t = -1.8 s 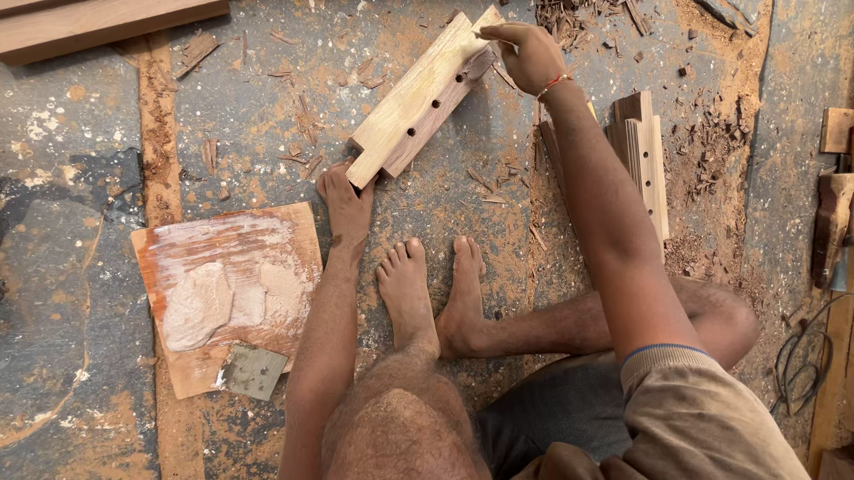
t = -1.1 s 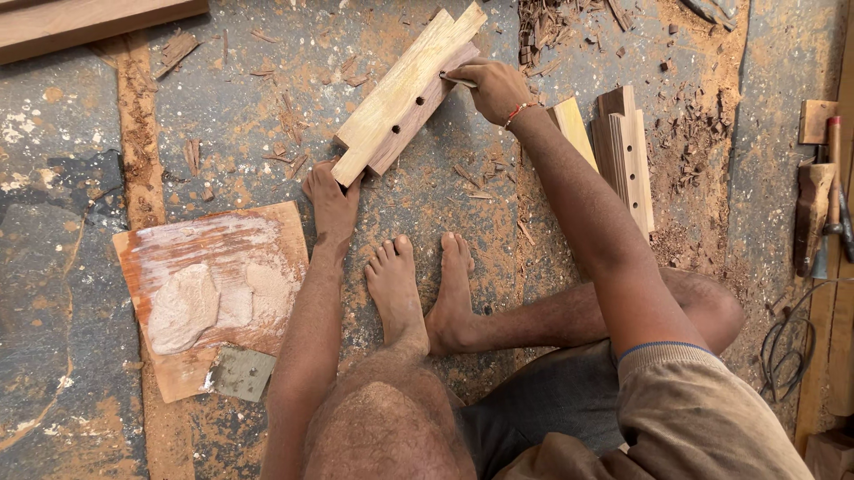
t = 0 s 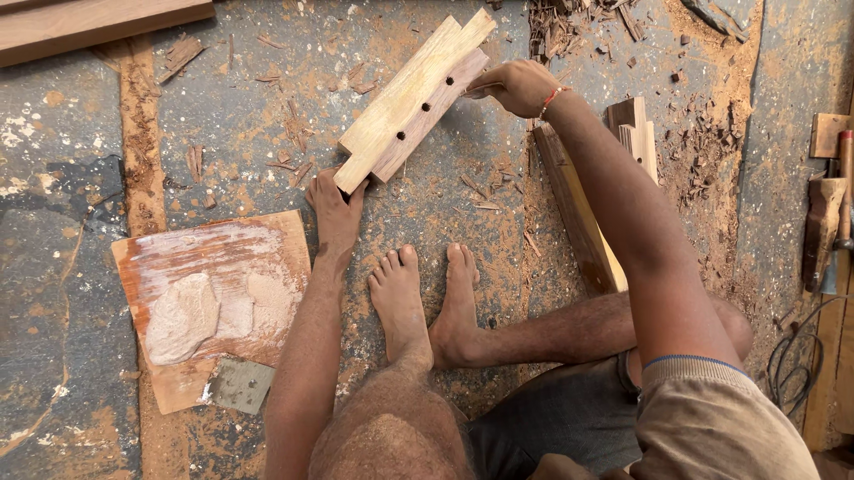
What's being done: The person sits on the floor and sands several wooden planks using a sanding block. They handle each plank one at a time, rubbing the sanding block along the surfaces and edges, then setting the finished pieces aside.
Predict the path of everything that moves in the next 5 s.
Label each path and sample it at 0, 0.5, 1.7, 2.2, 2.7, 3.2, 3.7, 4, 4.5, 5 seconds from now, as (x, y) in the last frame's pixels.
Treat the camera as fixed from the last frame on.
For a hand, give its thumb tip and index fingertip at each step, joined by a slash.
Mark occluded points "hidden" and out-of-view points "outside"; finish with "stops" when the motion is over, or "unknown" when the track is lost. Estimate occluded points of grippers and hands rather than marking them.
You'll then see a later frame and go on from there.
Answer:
yellow and brown wooden piece with three holes: (414, 99) (405, 94) (408, 80) (408, 88) (408, 83) (401, 86) (409, 85) (412, 81) (415, 76) (421, 72)
flat metal putty scraper: (483, 88) (521, 101) (466, 26) (450, 57) (434, 139) (417, 123) (396, 166) (473, 65) (470, 41) (500, 5)
left hand: (365, 183)/(340, 174) (362, 168)/(340, 171) (364, 170)/(341, 174) (365, 167)/(343, 170) (361, 165)/(340, 170) (359, 168)/(338, 174) (362, 167)/(343, 172) (366, 165)/(344, 171) stops
right hand: (483, 90)/(472, 87) (521, 101)/(516, 82) (466, 31)/(459, 19) (455, 59)/(447, 44) (433, 145)/(419, 129) (428, 149)/(406, 137) (405, 178)/(388, 163) (477, 68)/(460, 53) (480, 62)/(465, 51) (508, 25)/(487, 13)

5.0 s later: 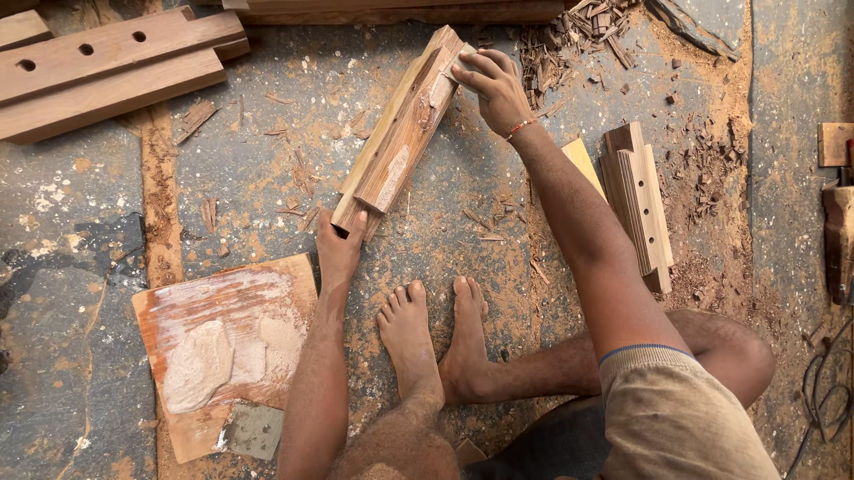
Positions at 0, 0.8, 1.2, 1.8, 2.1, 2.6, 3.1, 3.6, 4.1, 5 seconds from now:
yellow and brown wooden piece with three holes: (400, 129) (402, 126) (400, 124) (400, 126) (402, 127) (398, 133) (400, 134) (387, 142) (411, 148) (414, 153)
flat metal putty scraper: (463, 64) (485, 47) (450, 57) (453, 64) (452, 64) (418, 132) (379, 214) (348, 230) (482, 68) (494, 92)
left hand: (363, 215)/(341, 219) (362, 212)/(344, 217) (364, 213)/(345, 218) (361, 213)/(343, 219) (362, 214)/(343, 219) (361, 215)/(344, 221) (363, 216)/(345, 223) (357, 224)/(337, 226) (392, 238)/(363, 234) (394, 242)/(366, 242)
right hand: (474, 79)/(452, 72) (486, 60)/(469, 56) (462, 61)/(440, 59) (463, 71)/(444, 63) (462, 74)/(442, 61) (422, 131)/(414, 124) (389, 221)/(375, 202) (355, 229)/(340, 217) (495, 62)/(493, 61) (502, 91)/(486, 88)

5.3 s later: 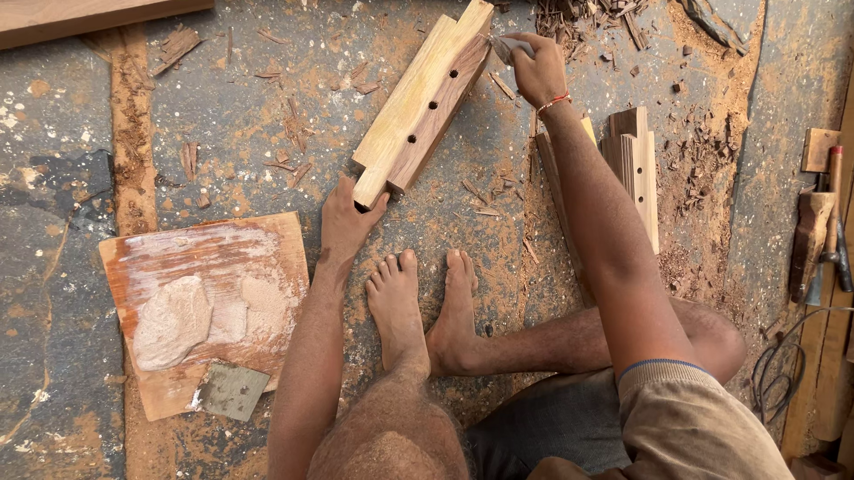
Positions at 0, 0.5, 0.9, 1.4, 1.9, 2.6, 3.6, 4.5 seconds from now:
yellow and brown wooden piece with three holes: (423, 103) (415, 107) (391, 122) (384, 131) (405, 107) (418, 89) (420, 88) (448, 100)
flat metal putty scraper: (508, 49) (491, 81) (244, 286) (273, 278) (494, 51) (508, 68) (591, 61) (486, 109)
left hand: (386, 199)/(358, 194) (384, 196)/(353, 189) (379, 202)/(346, 191) (386, 210)/(345, 193) (385, 202)/(361, 186) (394, 200)/(370, 187) (400, 181)/(400, 184) (439, 193)/(432, 204)
right hand: (519, 49)/(507, 38) (501, 78)/(483, 61) (269, 288)/(234, 281) (308, 282)/(273, 286) (501, 53)/(487, 46) (519, 73)/(504, 58) (599, 69)/(599, 53) (499, 113)/(480, 105)

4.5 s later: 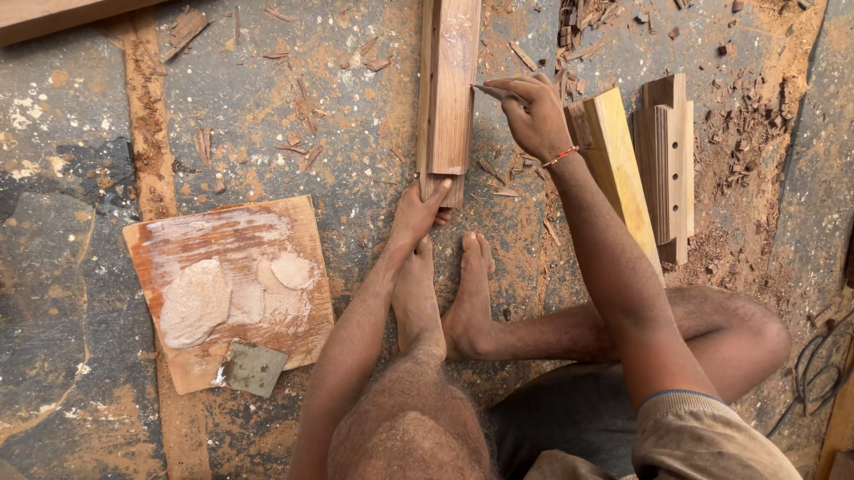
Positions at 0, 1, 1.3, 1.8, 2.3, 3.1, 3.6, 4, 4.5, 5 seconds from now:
yellow and brown wooden piece with three holes: (451, 87) (372, 104) (372, 104) (468, 74) (700, 137) (657, 138) stops
flat metal putty scraper: (496, 92) (397, 206) (336, 213) (338, 221) (335, 246) (417, 144) outside outside (607, 56) (468, 154)
brown wooden piece with three holes: hidden hidden hidden outside outside outside (254, 4) (301, 30) (350, 58) (344, 46)
left hand: (446, 182)/(440, 191) (395, 223)/(395, 220) (343, 232)/(346, 234) (342, 234)/(340, 234) (346, 261)/(334, 257) (407, 168)/(404, 169) unknown
right hand: (511, 96)/(490, 87) (419, 208)/(418, 183) (438, 120)/(481, 68) (445, 84)/(516, 32) (691, 123)/(721, 100) (446, 158)/(414, 147) outside (590, 4)/(566, 8) (625, 78)/(599, 74) (482, 149)/(469, 137)

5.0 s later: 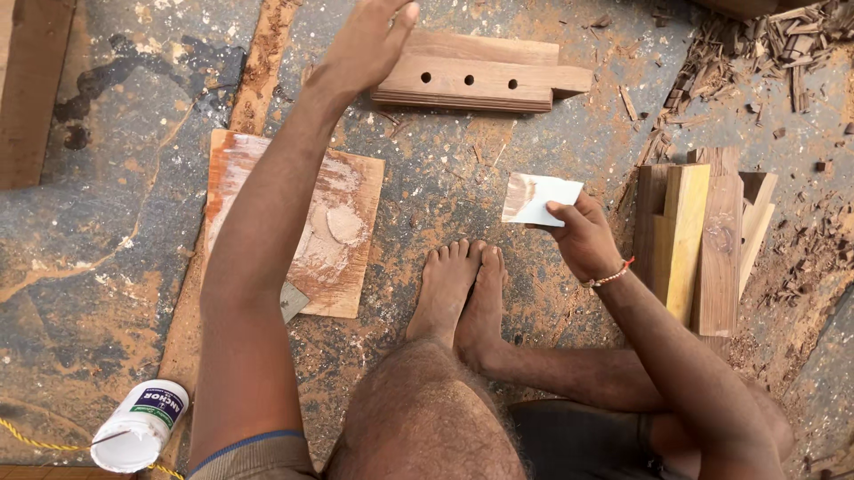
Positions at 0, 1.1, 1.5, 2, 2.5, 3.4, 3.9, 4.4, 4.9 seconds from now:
flat metal putty scraper: (542, 200) (546, 134) (529, 136) (536, 131) (518, 141) (589, 165) (568, 163) (352, 225) (341, 241)
brown wooden piece with three holes: (474, 73) (549, 98) (549, 99) (548, 96) (548, 98) (554, 101) (549, 92) (541, 72) (540, 72)
left hand: (412, 16)/(413, 5) (440, 123)/(456, 66) (436, 126)/(450, 71) (439, 122)/(450, 70) (436, 130)/(450, 73) (459, 156)/(457, 88) (486, 158)/(470, 90) (463, 146)/(465, 107) (467, 153)/(466, 110)
right hand: (557, 201)/(549, 186) (560, 143)/(553, 122) (520, 152)/(522, 120) (548, 136)/(537, 116) (525, 137)/(510, 130) (587, 169)/(587, 141) (577, 167)/(570, 154) (389, 245)/(362, 225) (349, 250)/(338, 236)

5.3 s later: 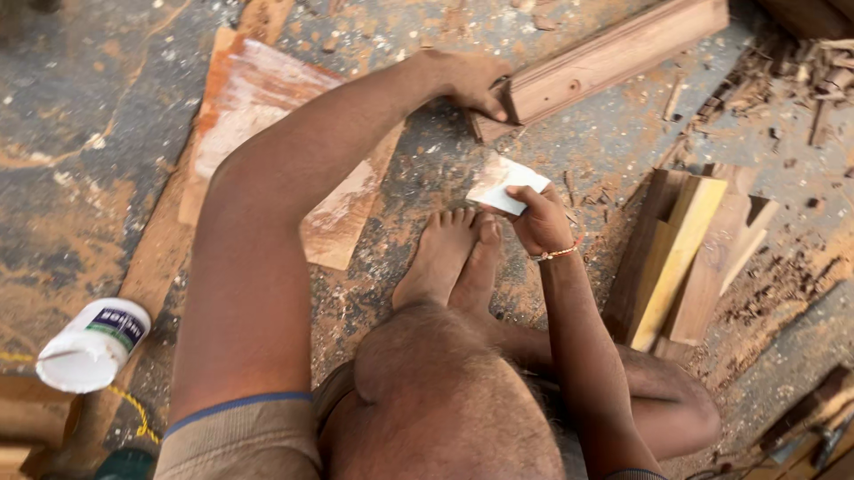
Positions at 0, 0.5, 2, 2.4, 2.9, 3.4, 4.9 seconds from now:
flat metal putty scraper: (507, 184) (580, 109) (577, 111) (582, 124) (588, 100) (602, 75) (643, 67)
brown wooden piece with three holes: (607, 63) (609, 72) (595, 76) (598, 76) (601, 79) (596, 74) (607, 72)
left hand: (503, 122)/(509, 83) (516, 119)/(538, 64) (512, 117)/(520, 81) stops
right hand: (512, 185)/(504, 168) (574, 125)/(571, 97) (578, 132)/(570, 98) (578, 132)/(568, 108) (576, 134)/(572, 109) (600, 111)/(586, 115) (625, 80)/(622, 59)

